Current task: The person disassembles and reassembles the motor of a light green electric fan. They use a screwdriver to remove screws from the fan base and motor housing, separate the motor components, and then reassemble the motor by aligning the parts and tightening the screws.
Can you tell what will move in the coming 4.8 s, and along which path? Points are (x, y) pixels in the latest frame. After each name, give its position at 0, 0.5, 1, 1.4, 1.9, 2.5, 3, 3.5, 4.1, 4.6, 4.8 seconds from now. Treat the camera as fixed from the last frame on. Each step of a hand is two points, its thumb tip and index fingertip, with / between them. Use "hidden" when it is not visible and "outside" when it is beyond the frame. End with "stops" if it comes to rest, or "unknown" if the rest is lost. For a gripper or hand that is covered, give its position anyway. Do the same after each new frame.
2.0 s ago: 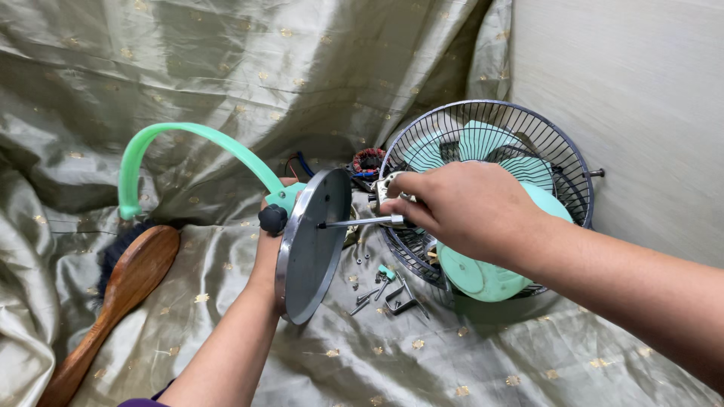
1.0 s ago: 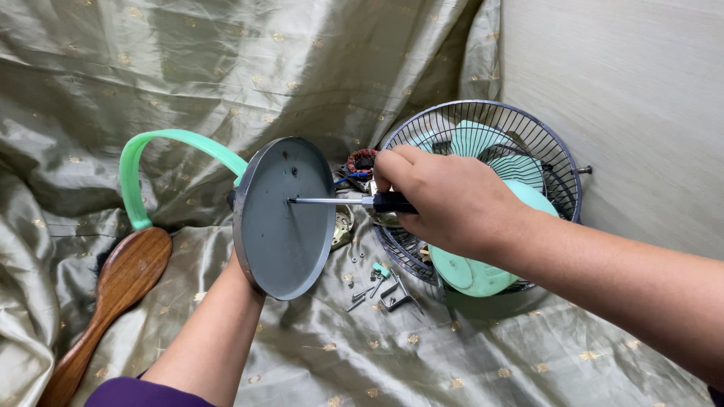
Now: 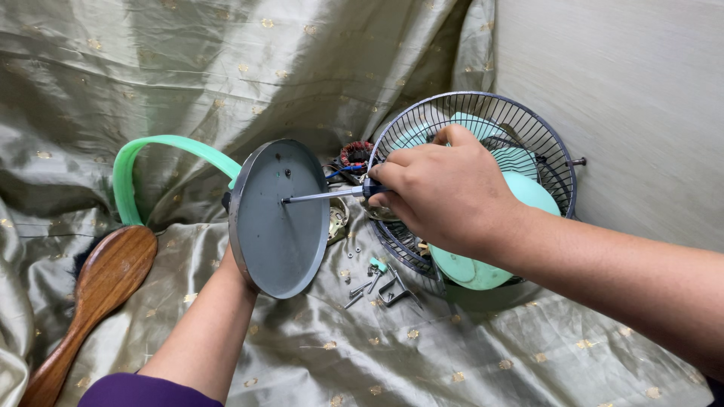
black-handled screwdriver: (366, 190) (366, 197) (363, 201) (361, 202) (373, 214) (365, 208) (365, 204) (366, 195) (368, 200) (369, 211) (371, 209)
left hand: (274, 184)/(292, 180) (272, 189)/(293, 185) (266, 188)/(291, 185) (269, 190)/(295, 187) (263, 193)/(297, 197) (262, 191)/(294, 192) (265, 195)/(292, 192) stops
right hand: (374, 200)/(385, 186) (386, 216)/(389, 183) (373, 232)/(361, 177) (365, 213)/(401, 212) (410, 242)/(372, 182) (392, 239)/(375, 191) (383, 208)/(384, 195) (373, 211)/(381, 184) (378, 219)/(390, 183) (383, 230)/(381, 190) (385, 229)/(388, 196)

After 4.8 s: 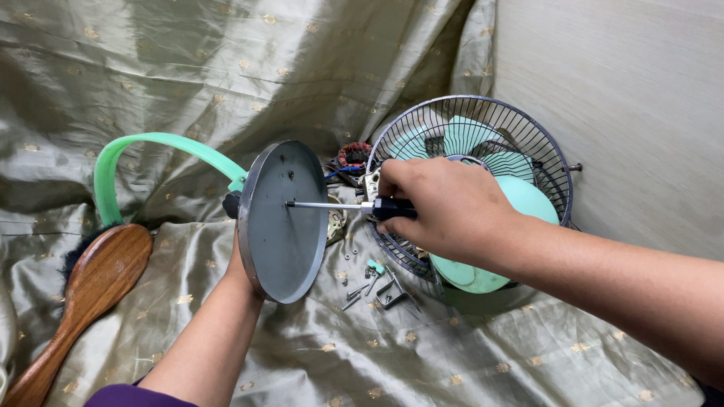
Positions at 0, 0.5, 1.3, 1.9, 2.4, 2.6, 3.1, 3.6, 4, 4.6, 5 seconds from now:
right hand: (387, 228)/(390, 195) (381, 238)/(375, 191) (383, 229)/(385, 193) (386, 227)/(383, 195) (384, 233)/(378, 189) (386, 220)/(395, 190) (390, 222)/(387, 185) (377, 220)/(393, 202) (380, 221)/(394, 195) (386, 219)/(393, 188) (380, 211)/(407, 205)

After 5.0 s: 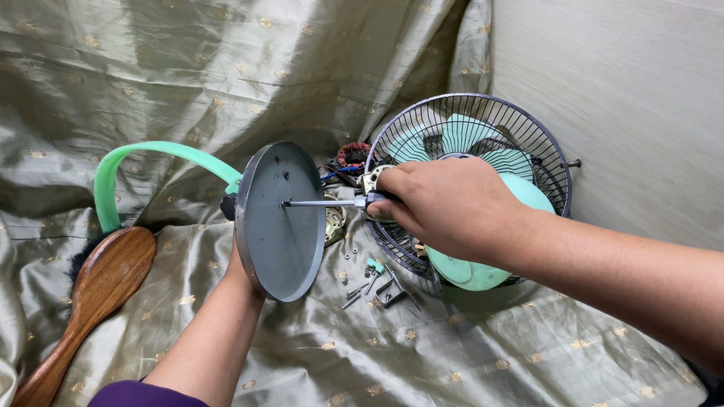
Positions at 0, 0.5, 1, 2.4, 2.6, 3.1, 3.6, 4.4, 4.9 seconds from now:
black-handled screwdriver: (365, 202) (369, 197) (369, 201) (368, 205) (366, 203) (366, 203) (370, 208) (370, 210) (370, 216)
left hand: (261, 192)/(289, 188) (264, 193)/(290, 187) (265, 193)/(289, 187) (262, 193)/(288, 188) (264, 193)/(289, 187) (262, 193)/(290, 189) (259, 195)/(288, 192) (265, 198)/(289, 192) (276, 197)/(282, 189)
right hand: (379, 210)/(407, 203) (385, 218)/(395, 192) (385, 220)/(390, 188) (385, 221)/(391, 187) (374, 221)/(395, 196) (377, 222)/(385, 189) (370, 239)/(379, 191) (389, 227)/(389, 194) (374, 231)/(392, 222)

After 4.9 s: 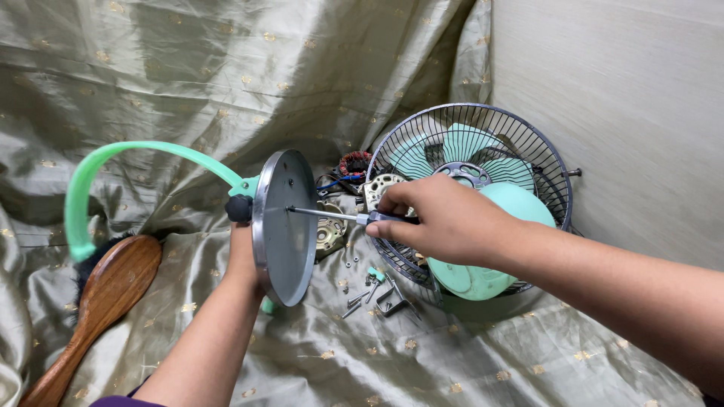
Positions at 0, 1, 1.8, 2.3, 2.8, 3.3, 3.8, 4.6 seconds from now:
fan stand with round metal base and curved green arm: (276, 222) (208, 264) (230, 270) (234, 266) (192, 246) (194, 245) (231, 275) (237, 272)
black-handled screwdriver: (369, 219) (341, 276) (326, 271) (324, 267) (310, 250) stops
left hand: (275, 199)/(282, 191) (213, 248)/(161, 235) (250, 262)/(215, 238) (253, 261)/(230, 237) (202, 239)/(168, 218) (214, 237)/(164, 211) (254, 258)/(215, 249) (231, 279)/(215, 258)
right hand: (373, 235)/(391, 225) (347, 299)/(338, 256) (352, 328)/(331, 289) (326, 340)/(313, 296) (306, 334)/(301, 287) (286, 341)/(274, 305) (295, 316)/(285, 293) (339, 288)/(321, 250)

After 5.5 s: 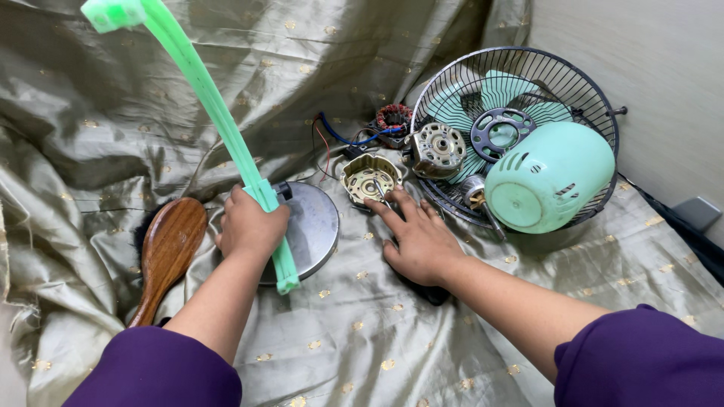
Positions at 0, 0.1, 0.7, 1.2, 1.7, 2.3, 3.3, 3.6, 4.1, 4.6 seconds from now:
fan stand with round metal base and curved green arm: (278, 223) (270, 223) (255, 227) stops
brass-colored motor housing cup: (371, 181) (371, 181) (371, 181) (371, 181) (385, 175) (357, 188) (323, 189) (319, 184) (326, 184) (286, 170)
copper-wound motor stator with wires: (394, 121) (394, 121) (394, 121) (394, 121) (394, 121) (394, 121) (385, 128) (383, 130) (374, 97) (340, 133)
left hand: (286, 209)/(239, 187) (277, 211)/(229, 189) (349, 248)/(336, 189) (345, 243)/(334, 208) (342, 234)/(320, 211) (324, 194)/(328, 199) (289, 204)/(289, 198) (279, 202)/(282, 192) (292, 200)/(285, 193) (248, 172)/(258, 175)
right hand: (386, 245)/(370, 198) (388, 246)/(371, 197) (362, 247)/(348, 194) (362, 251)/(349, 210) (383, 206)/(381, 185) (352, 231)/(346, 204) (398, 148)/(393, 140) (388, 150)/(391, 138) (377, 101)/(387, 91) (349, 113)/(341, 120)

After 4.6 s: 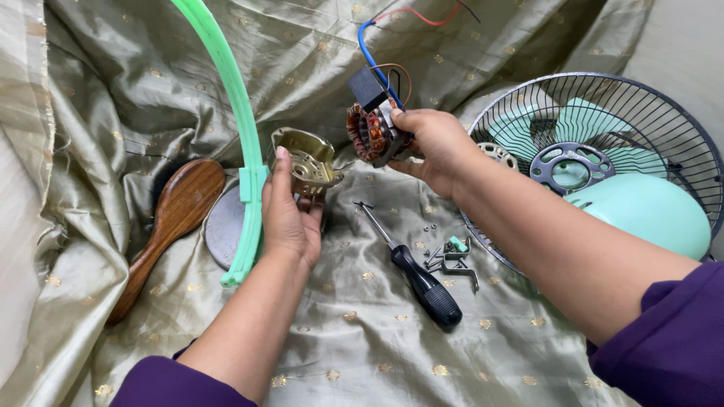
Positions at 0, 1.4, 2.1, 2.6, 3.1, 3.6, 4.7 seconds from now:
brass-colored motor housing cup: (305, 161) (330, 185) (342, 188) (339, 203) (332, 201) (331, 178) (335, 166)
copper-wound motor stator with wires: (377, 132) (346, 159) (361, 166) (365, 172) (359, 177) (361, 176) (370, 168)
left hand: (278, 154)/(293, 158) (309, 151)/(341, 160) (327, 172)/(345, 171) (300, 162)/(355, 170) (298, 155)/(349, 164) (288, 154)/(348, 152) (346, 169)/(342, 159)
right hand: (395, 112)/(386, 119) (360, 173)/(376, 123) (364, 160)/(370, 160) (367, 201)/(371, 137) (365, 208)/(356, 138) (369, 211)/(362, 139) (374, 202)/(377, 134)

